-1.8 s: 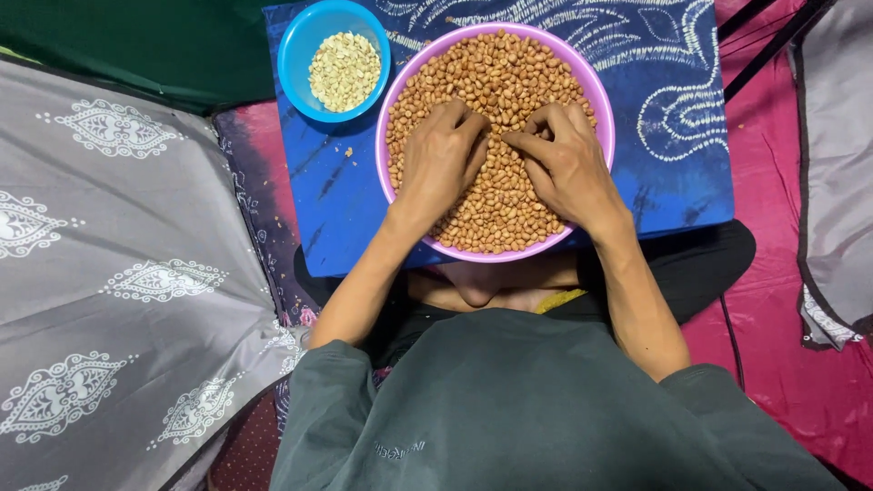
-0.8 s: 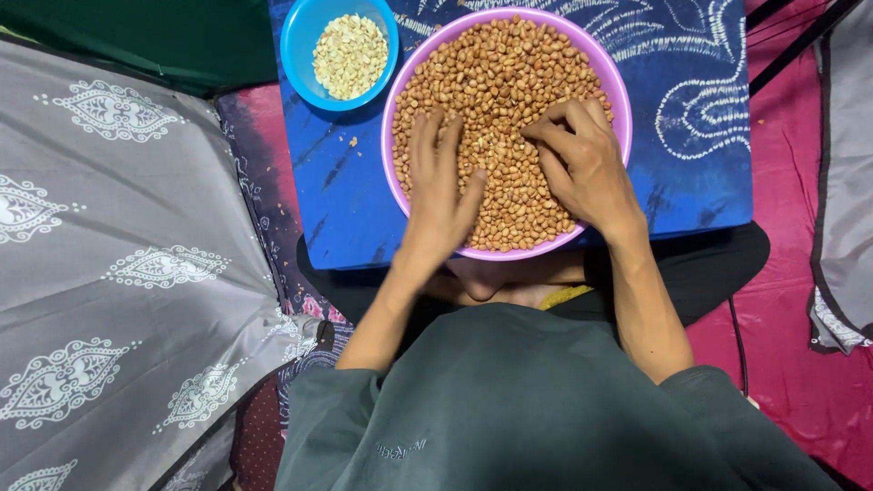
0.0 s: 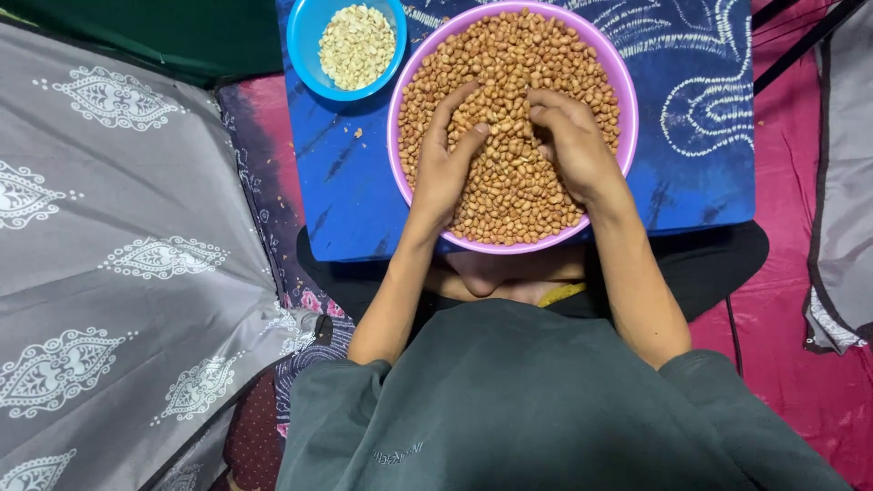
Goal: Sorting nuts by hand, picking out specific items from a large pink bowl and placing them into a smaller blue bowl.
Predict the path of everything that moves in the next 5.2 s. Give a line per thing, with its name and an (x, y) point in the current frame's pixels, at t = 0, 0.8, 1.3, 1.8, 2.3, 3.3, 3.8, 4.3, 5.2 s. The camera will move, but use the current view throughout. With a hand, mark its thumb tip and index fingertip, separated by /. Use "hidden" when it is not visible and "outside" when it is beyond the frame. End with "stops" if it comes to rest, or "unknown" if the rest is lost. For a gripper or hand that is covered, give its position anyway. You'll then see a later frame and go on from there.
left hand: (482, 135)/(477, 87) (479, 148)/(470, 99) (486, 144)/(482, 122) (492, 146)/(489, 140) (499, 151)/(496, 142) (362, 51)/(358, 42) (449, 135)/(454, 123) (475, 161)/(477, 143) (477, 150)/(476, 135)
right hand: (541, 115)/(524, 95) (512, 143)/(503, 107) (503, 148)/(501, 114) (497, 146)/(494, 123) (511, 128)/(509, 116) (491, 145)/(481, 126) (479, 136)/(481, 126) (488, 133)/(485, 127) (489, 141)/(497, 133)

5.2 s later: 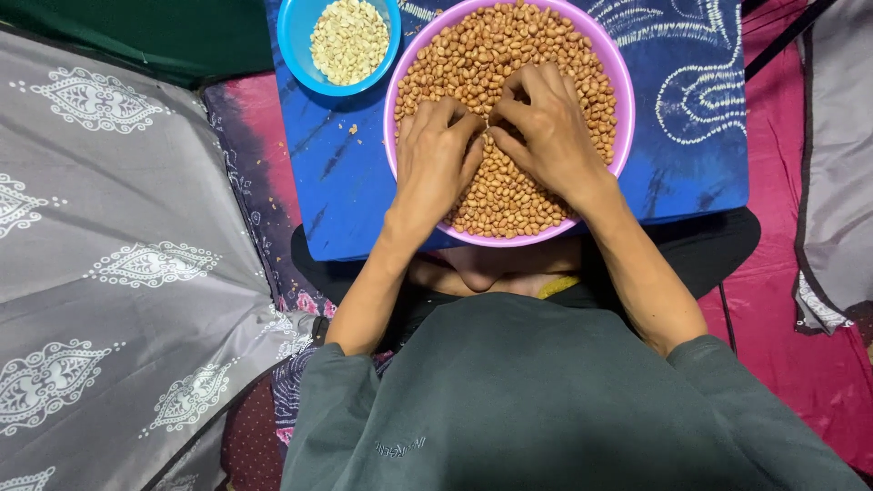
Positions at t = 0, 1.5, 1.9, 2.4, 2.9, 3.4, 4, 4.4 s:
left hand: (480, 140)/(480, 125) (367, 41)/(378, 26) (451, 166)/(429, 115) (444, 173)/(451, 116) (443, 157)/(450, 117) (444, 146)/(445, 123) (483, 147)/(476, 127) (390, 89)/(390, 86)
right hand: (492, 131)/(501, 122) (561, 104)/(561, 95) (559, 109)/(561, 91) (528, 121)/(525, 111) (468, 138)/(463, 131) (477, 135)/(478, 121) (511, 136)/(514, 124) (533, 114)/(532, 99)

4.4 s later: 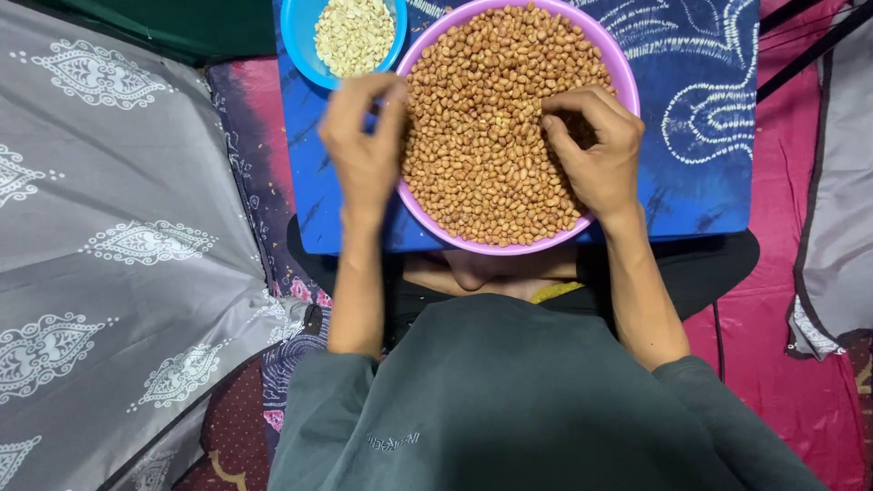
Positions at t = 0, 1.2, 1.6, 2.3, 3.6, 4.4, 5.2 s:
left hand: (405, 88)/(404, 85) (412, 79)/(410, 75) (348, 36)/(345, 27) (489, 132)/(498, 111) (361, 39)/outside (486, 139)/(475, 122) (490, 136)/(474, 130)
right hand: (547, 122)/(547, 107) (551, 134)/(554, 115) (561, 126)/(562, 115) (523, 136)/(520, 122) (523, 142)/(513, 133) stops

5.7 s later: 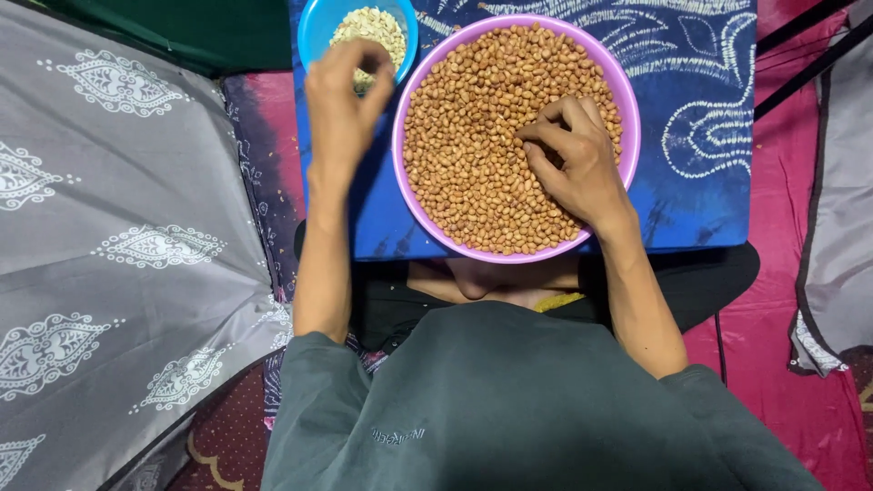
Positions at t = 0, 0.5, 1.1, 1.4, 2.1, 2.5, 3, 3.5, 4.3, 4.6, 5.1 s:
left hand: (388, 68)/(389, 65) (374, 60)/(376, 46) (462, 156)/(468, 142) (469, 140)/(472, 118) (465, 136)/(468, 116) (463, 138)/(468, 117) (458, 143)/(464, 112) (468, 139)/(465, 117) (481, 121)/(471, 123) (386, 70)/(391, 79) (410, 105)/(409, 92)
right hand: (529, 147)/(520, 136) (528, 146)/(520, 135) (557, 109)/(552, 93) (534, 119)/(531, 103) (594, 102)/(582, 84) (552, 126)/(538, 112) (519, 128)/(495, 109) (520, 149)/(511, 130) (522, 146)/(529, 142) (556, 141)/(559, 144) (525, 142)/(527, 140)

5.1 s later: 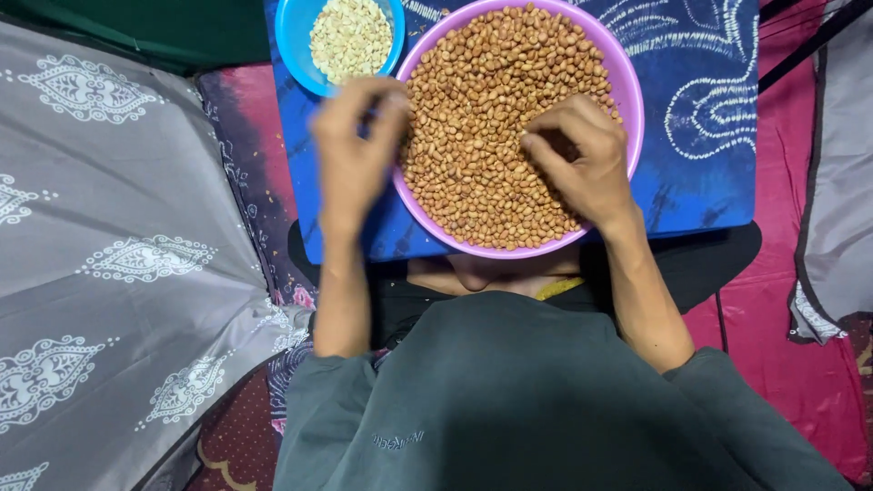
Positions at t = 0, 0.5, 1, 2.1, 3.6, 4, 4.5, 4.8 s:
left hand: (405, 103)/(404, 89) (453, 121)/(454, 106) (474, 128)/(464, 93) (525, 152)/(490, 83) (490, 161)/(489, 136) (460, 148)/(464, 128) (450, 198)/(459, 186) (471, 195)/(472, 183)
right hand: (529, 136)/(531, 134) (520, 142)/(513, 139) (530, 146)/(541, 131) (540, 100)/(523, 121) (507, 141)/(512, 121) (527, 148)/(530, 139) (447, 239)/(463, 206) (492, 178)/(507, 172)

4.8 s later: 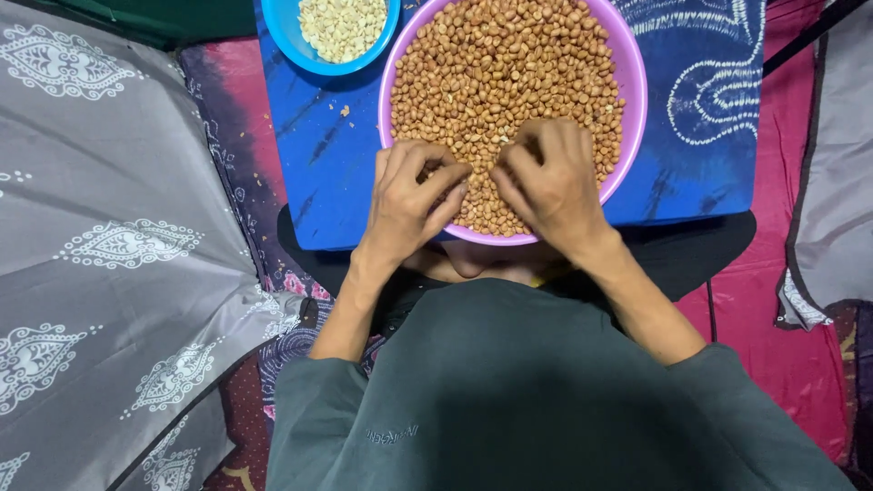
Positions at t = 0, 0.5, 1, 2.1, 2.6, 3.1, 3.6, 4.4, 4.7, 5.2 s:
left hand: (470, 182)/(471, 170) (476, 175)/(473, 155) (481, 160)/(474, 149) (425, 85)/(428, 56) (474, 111)/(474, 95) (419, 78)/(422, 58) (440, 100)/(441, 86) (463, 129)/(462, 98) (468, 123)/(462, 104) (461, 123)/(461, 104)
right hand: (491, 165)/(507, 159) (514, 139)/(522, 121) (507, 133)/(514, 118) (522, 115)/(526, 112) (514, 128)/(515, 119) (556, 110)/(550, 90) stops

